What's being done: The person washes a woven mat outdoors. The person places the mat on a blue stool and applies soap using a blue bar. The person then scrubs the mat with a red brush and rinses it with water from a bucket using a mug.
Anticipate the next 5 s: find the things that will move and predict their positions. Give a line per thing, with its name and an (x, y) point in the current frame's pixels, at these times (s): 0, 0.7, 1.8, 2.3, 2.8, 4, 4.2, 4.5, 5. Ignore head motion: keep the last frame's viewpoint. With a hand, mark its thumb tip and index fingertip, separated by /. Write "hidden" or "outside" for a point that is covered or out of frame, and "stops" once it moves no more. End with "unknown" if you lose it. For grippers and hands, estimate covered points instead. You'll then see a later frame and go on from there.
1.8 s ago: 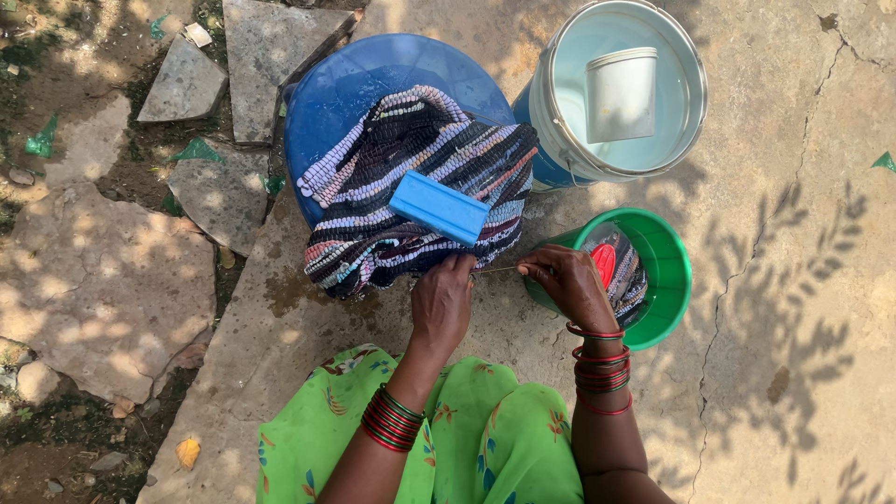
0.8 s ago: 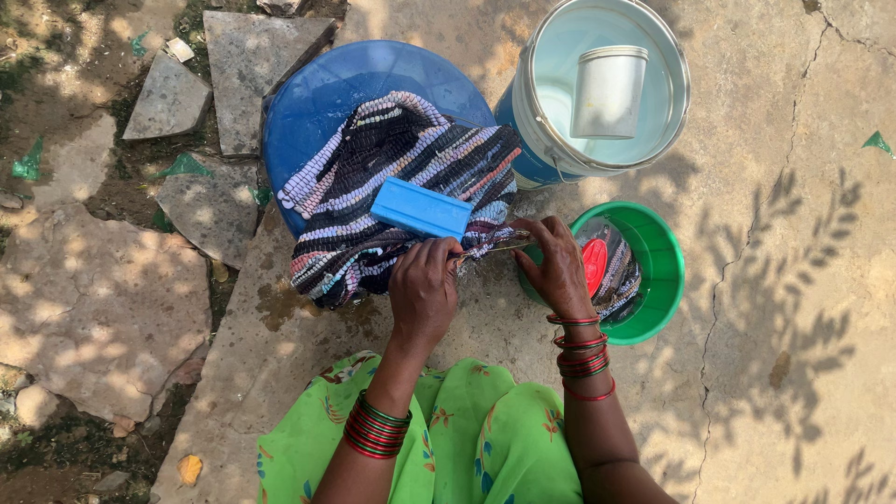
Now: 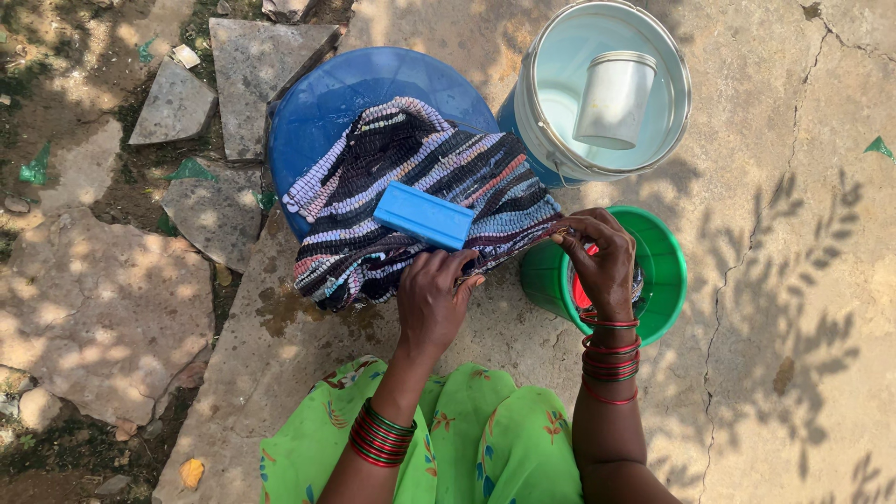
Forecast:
striped woven mat: (409, 200) (400, 203) (403, 204) (404, 202) (405, 205) (396, 175) (402, 179) (409, 184) (416, 181)
blue soap bar: (423, 216) (423, 216) (423, 216) (423, 216) (423, 216) (407, 178) (370, 187) (349, 144) (321, 129)
left hand: (476, 280)/(470, 252) (462, 262)/(458, 250) (480, 309)/(481, 286) (320, 235)/(296, 218) (310, 190)/(295, 188) (366, 268)/(349, 241) (381, 278)/(374, 252) (390, 278)/(382, 253) (397, 280)/(388, 254)
right hand: (552, 238)/(558, 223) (631, 217)/(621, 220) (489, 243)/(485, 227) (464, 118)/(460, 105) (456, 99)/(463, 83) (394, 195)/(397, 142) (362, 213)/(358, 163) (352, 170)/(331, 126) (324, 157)/(296, 116)

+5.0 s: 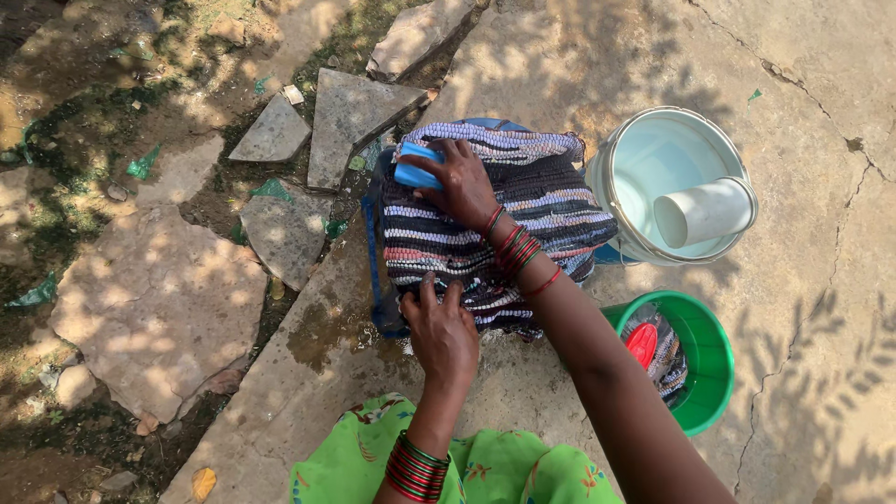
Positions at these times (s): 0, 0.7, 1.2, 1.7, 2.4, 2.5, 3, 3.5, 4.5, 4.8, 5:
striped woven mat: (490, 224) (488, 231) (484, 230) (494, 228) (485, 238) (480, 240) (483, 240) (481, 242) (475, 241) (463, 237) (469, 236)
blue soap bar: (423, 167) (543, 192) (532, 184) (433, 137) (514, 141) (513, 137) (449, 211) (444, 233) (454, 212) (505, 141) (434, 182)
left hand: (458, 313)/(454, 287) (477, 314)/(474, 295) (432, 280)/(423, 256) (439, 293)/(434, 272) (456, 282)/(443, 295) (441, 280)/(416, 251) (399, 289)/(396, 278) (410, 293)/(407, 271) (351, 279)/(358, 266) (351, 287)/(360, 273) (356, 283)/(369, 269)
right hand: (413, 192)/(400, 154) (528, 208)/(544, 169) (511, 198)/(535, 161) (419, 166)/(406, 121) (498, 163)/(505, 118) (496, 161)/(504, 116) (448, 234)/(430, 197) (442, 254)/(430, 216) (448, 235)/(441, 192) (487, 157)/(498, 117) (429, 197)/(424, 156)

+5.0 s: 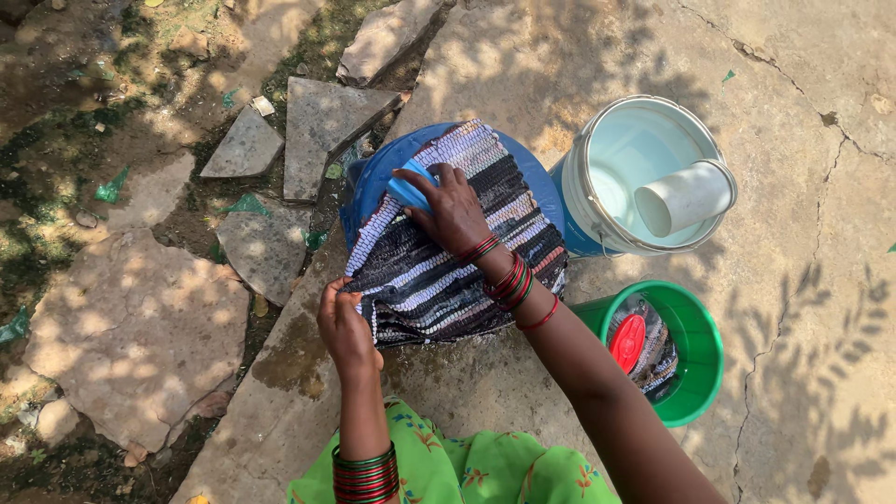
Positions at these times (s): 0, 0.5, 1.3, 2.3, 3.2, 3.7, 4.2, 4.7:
striped woven mat: (455, 241) (455, 239) (453, 240) (477, 246) (510, 147) (484, 210) (534, 231) (488, 235)
blue soap bar: (416, 189) (446, 178) (502, 276) (503, 298) (659, 150) (559, 273) (596, 273) (572, 293)
left hand: (344, 295)/(356, 280) (344, 295)/(355, 278) (368, 289)/(374, 275) (493, 323)/(490, 298) (305, 294)/(297, 258) (447, 290)/(438, 262) (477, 289)/(497, 259) (407, 312)/(417, 290)
right hand: (412, 204)/(403, 164) (438, 202)/(434, 162) (507, 273)/(502, 221) (493, 236)/(491, 231) (799, 36)/outside (585, 222)/(582, 219) (635, 220)/(630, 216) (591, 242)/(588, 238)

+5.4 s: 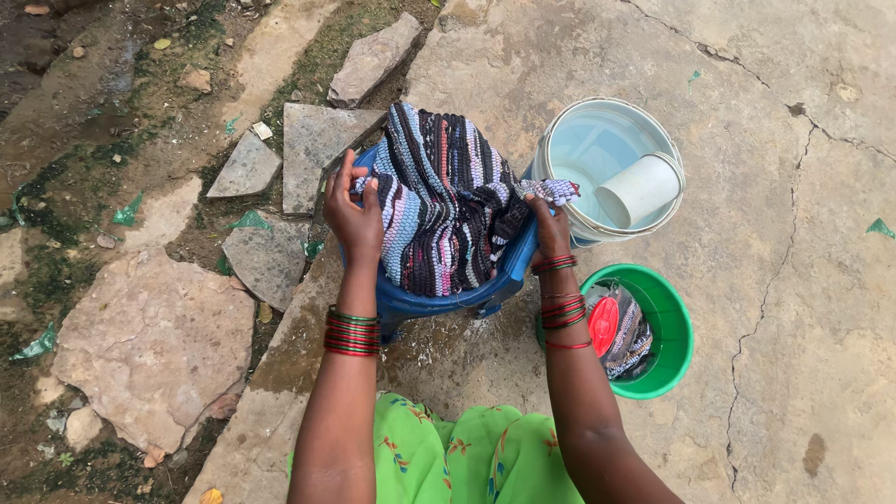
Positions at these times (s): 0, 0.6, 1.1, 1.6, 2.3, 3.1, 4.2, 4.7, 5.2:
striped woven mat: (441, 203) (450, 205) (462, 174) (430, 215) (436, 215) (441, 214) (426, 211) (418, 212) (438, 212)
blue soap bar: (526, 245) (571, 250) (560, 172) (573, 255) (429, 257) (423, 195) (407, 240) (407, 240) (405, 248)
left hand: (375, 182)/(352, 150) (389, 230)/(348, 208) (397, 184)/(393, 156) (397, 293)/(353, 276) (399, 290)/(381, 273) (408, 294)/(374, 278) (408, 280)/(367, 275) (406, 279)/(367, 275) (397, 277)/(360, 267)
right hand: (532, 197)/(531, 193) (598, 199)/(596, 196) (594, 106)/(590, 101) (545, 200)/(565, 193) (394, 268)/(392, 234) (408, 215)/(398, 187) (603, 164)/(594, 168) (440, 130)/(449, 159) (392, 265)/(396, 223)

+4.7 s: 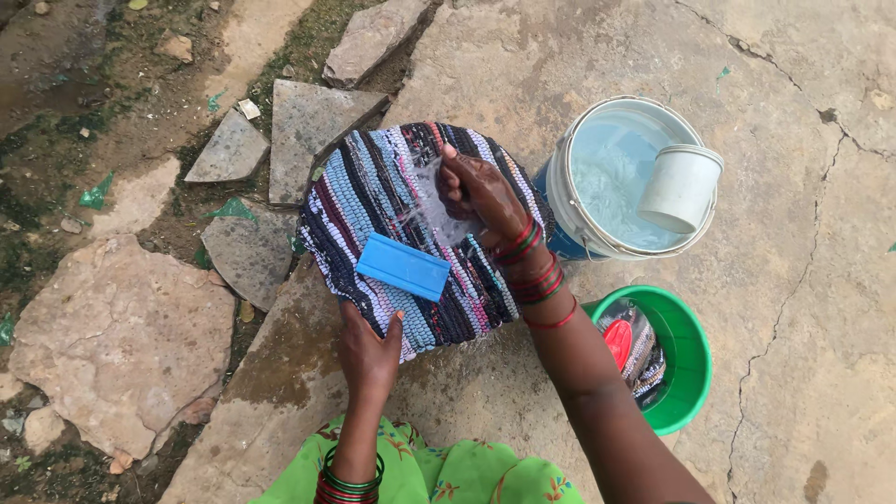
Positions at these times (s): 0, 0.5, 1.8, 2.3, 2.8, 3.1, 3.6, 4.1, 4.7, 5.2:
striped woven mat: (417, 235) (439, 236) (430, 244) (429, 245) (422, 243) (414, 243) (468, 223) (461, 236) (455, 234) (452, 245)
blue soap bar: (403, 267) (400, 276) (455, 174) (468, 208) (492, 229) (489, 224) (429, 249) (458, 174) stops
left hand: (397, 311)/(354, 301) (388, 305)/(348, 289) (396, 318)/(365, 293) (397, 320)/(363, 293) (388, 297)/(349, 286) (389, 295)/(316, 251) (473, 355)/(484, 330) (441, 304)/(426, 273) (443, 321)/(438, 270) (443, 309)/(401, 255)
right hand: (452, 153)/(459, 188) (383, 299)/(392, 253) (434, 190)/(440, 152) (444, 223)/(449, 186) (469, 243)/(481, 208) (470, 243)/(481, 208) (420, 275)/(409, 242) (446, 206)/(445, 168) (442, 206)/(448, 174) (438, 208)/(452, 174)

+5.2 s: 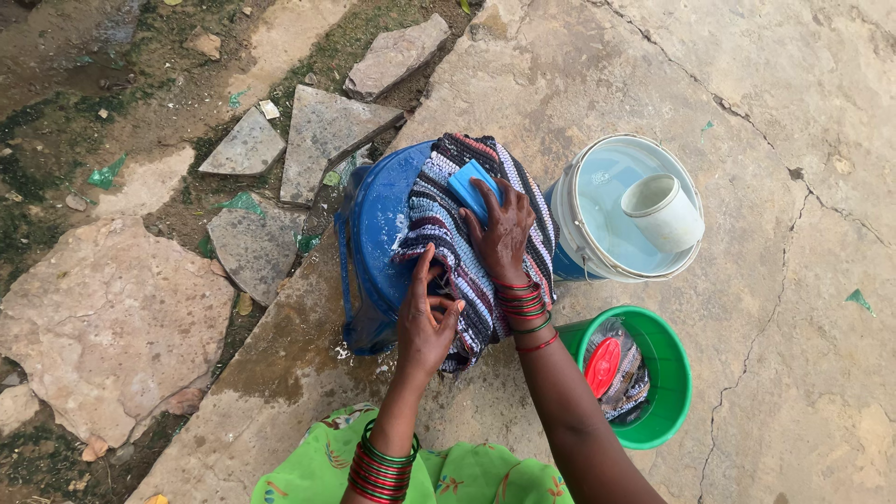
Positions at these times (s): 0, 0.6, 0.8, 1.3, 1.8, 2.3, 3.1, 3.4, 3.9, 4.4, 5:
striped woven mat: (479, 241) (474, 245) (473, 246) (470, 247) (466, 247) (459, 242) (449, 244) (451, 241) (454, 244) (476, 249) (469, 251)
blue soap bar: (475, 188) (436, 195) (419, 208) (427, 187) (462, 176) (442, 185) (508, 197) (507, 195) (505, 201) (485, 216) (481, 237)
left hand: (467, 300)/(430, 248) (453, 321)/(440, 288) (450, 312)/(434, 285) (441, 315)/(428, 276) (447, 303)/(433, 275) (452, 305)/(439, 275) (435, 300)/(429, 279) (419, 271)/(414, 254) (440, 194)/(426, 163) (410, 303)/(402, 274) (478, 349)/(472, 281)
right hand: (461, 210)/(477, 179) (432, 219)/(427, 184) (414, 233)/(410, 193) (416, 210)/(422, 169) (458, 200)/(463, 165) (434, 209)/(438, 175) (490, 212)/(513, 184) (493, 210)/(521, 187) (492, 216)/(516, 195) (472, 229)/(498, 197) (471, 258)/(488, 212)

